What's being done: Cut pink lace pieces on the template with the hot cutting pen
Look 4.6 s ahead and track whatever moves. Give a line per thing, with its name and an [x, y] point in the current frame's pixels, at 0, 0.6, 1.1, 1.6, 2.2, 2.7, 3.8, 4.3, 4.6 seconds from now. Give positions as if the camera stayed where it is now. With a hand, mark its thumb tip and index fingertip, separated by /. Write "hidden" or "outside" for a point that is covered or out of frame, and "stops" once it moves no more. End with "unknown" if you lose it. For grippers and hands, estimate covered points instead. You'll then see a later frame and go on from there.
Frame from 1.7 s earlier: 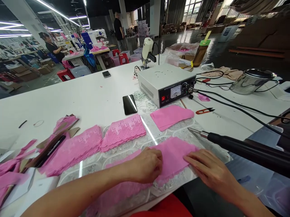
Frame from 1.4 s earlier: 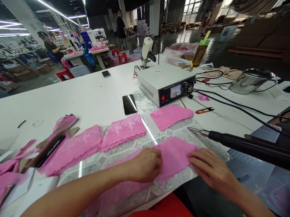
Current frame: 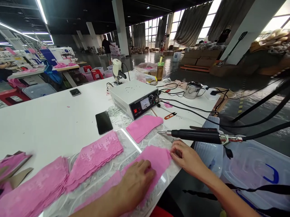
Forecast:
left hand: [149, 178]/[153, 178] [151, 174]/[153, 179] [172, 161]/[171, 158] [170, 156]/[171, 159] [166, 153]/[169, 158] [166, 154]/[169, 158] [166, 152]/[168, 157] [166, 152]/[168, 157] [165, 151]/[166, 155]
right hand: [172, 151]/[174, 156] [174, 150]/[175, 156] [173, 149]/[175, 154] [172, 148]/[173, 147] [172, 149]/[170, 146] [172, 152]/[168, 143] stops

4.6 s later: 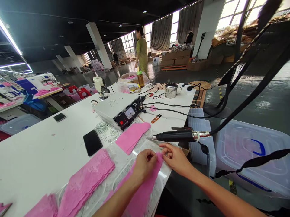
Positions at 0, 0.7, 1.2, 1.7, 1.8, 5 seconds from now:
sheer pink fabric piece: [144, 177] [109, 215] outside outside outside [109, 185]
left hand: [154, 156]/[156, 161] [93, 207]/[96, 214] outside outside outside [147, 184]/[152, 169]
right hand: [162, 155]/[157, 148] [140, 203]/[136, 190] outside outside outside unknown

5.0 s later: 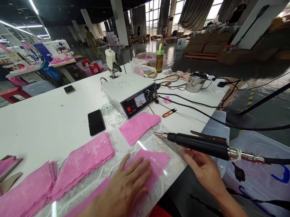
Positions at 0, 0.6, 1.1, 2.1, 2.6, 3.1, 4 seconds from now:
black hot cutting pen: [203, 145] [208, 140] [231, 157] [230, 158] [216, 185] [184, 204] [219, 195]
left hand: [145, 185]/[154, 170] [155, 175]/[162, 161] [156, 178]/[162, 162] [158, 180]/[161, 162] [138, 193]/[143, 173] [137, 211]/[140, 183] [143, 198]/[146, 177]

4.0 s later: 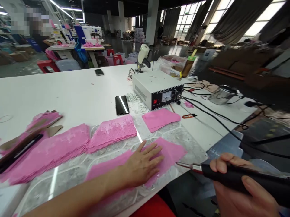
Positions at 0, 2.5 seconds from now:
left hand: [160, 171]/[163, 158] [140, 200]/[150, 189]

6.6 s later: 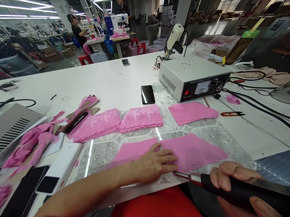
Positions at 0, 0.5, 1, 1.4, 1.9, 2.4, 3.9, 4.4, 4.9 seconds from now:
black hot cutting pen: [245, 192] [240, 190] [235, 188] [233, 185] [238, 186] [234, 183] hidden hidden [123, 179]
left hand: [170, 168]/[177, 168] [168, 166]/[175, 167] [147, 178]/[157, 166] [150, 188]/[159, 165] [152, 188]/[160, 164] [153, 189]/[160, 165] [98, 179]/[111, 173] [105, 182]/[110, 182] [95, 184]/[110, 180]

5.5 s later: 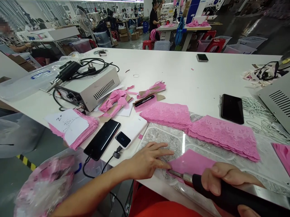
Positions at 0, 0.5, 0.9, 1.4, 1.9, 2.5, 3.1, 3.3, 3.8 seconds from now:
black hot cutting pen: [231, 196] [230, 198] outside outside outside outside outside outside [277, 171]
left hand: [155, 162]/[169, 169] [156, 163]/[170, 169] [155, 162]/[172, 168] [188, 172]/[202, 170] [203, 186]/[216, 176] [203, 186]/[215, 175] [181, 174]/[188, 169] [174, 174]/[181, 170] [176, 176]/[180, 171]

